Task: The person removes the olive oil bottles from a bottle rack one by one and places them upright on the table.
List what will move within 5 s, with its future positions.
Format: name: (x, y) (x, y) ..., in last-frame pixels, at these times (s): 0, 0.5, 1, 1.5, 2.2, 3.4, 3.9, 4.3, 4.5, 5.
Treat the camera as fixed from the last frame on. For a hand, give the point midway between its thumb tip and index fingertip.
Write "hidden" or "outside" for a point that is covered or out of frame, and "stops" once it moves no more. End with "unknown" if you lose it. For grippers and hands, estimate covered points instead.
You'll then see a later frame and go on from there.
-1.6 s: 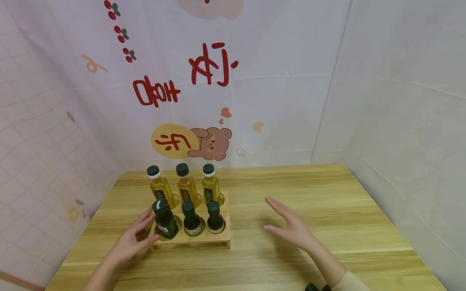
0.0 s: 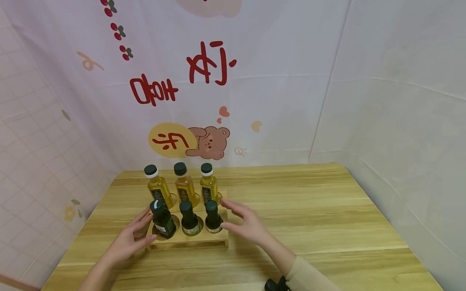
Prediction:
small dark round bottle with green cap: (213, 217) (213, 217) (213, 218) (213, 218) (223, 205) (304, 185) (314, 185) stops
right hand: (222, 214) (214, 211) (212, 208) (209, 210) (226, 193) (310, 174) (320, 174) (324, 173) stops

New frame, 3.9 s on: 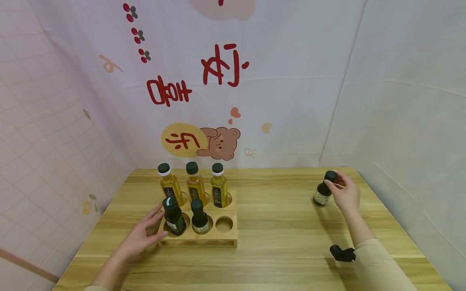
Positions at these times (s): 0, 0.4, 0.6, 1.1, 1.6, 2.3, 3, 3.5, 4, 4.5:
right hand: (332, 177) (335, 177) (335, 177) (336, 178) (339, 181) (329, 186) (291, 194) (265, 200) (239, 207) (218, 212)

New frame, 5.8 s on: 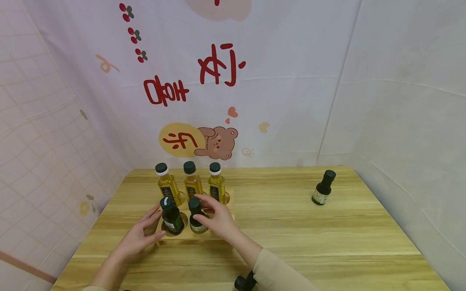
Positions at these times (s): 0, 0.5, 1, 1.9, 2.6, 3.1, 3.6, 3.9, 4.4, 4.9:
small dark round bottle with green cap: (197, 216) (196, 216) (197, 216) (213, 205) (259, 199) (288, 201) (312, 201) (321, 202) (331, 203) (332, 203)
right hand: (194, 207) (192, 206) (192, 207) (212, 194) (261, 187) (294, 188) (320, 189) (329, 190) (340, 191) (341, 191)

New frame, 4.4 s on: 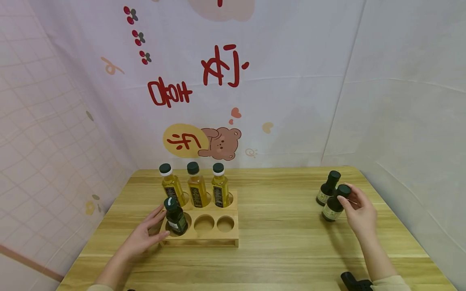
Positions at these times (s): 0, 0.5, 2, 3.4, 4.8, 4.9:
right hand: (345, 192) (346, 192) (348, 191) (322, 189) (232, 214) (226, 216)

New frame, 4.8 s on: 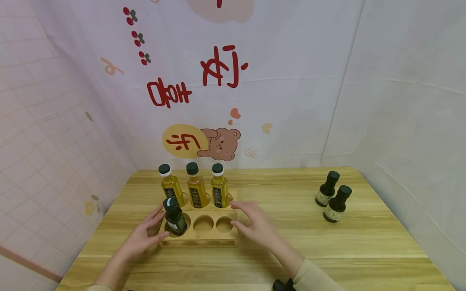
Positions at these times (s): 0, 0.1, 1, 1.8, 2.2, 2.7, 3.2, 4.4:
dark square bottle with white-marked cap: (175, 217) (175, 217) (175, 217) (175, 217) (175, 218) (174, 217) (174, 217) (177, 208)
right hand: (231, 215) (225, 217) (186, 216) (169, 207) (167, 204) (165, 204) (166, 204) (171, 196)

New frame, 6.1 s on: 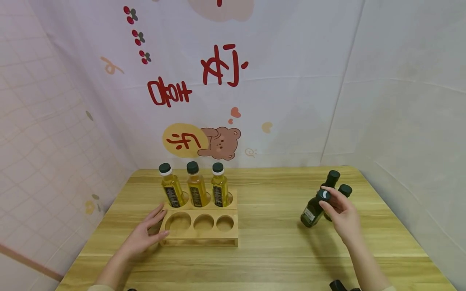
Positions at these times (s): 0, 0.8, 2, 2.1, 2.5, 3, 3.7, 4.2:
dark square bottle with white-marked cap: (315, 209) (347, 218) (351, 221) stops
right hand: (323, 196) (356, 202) (361, 206) (361, 206) (360, 207) (359, 202) (336, 194) (309, 197)

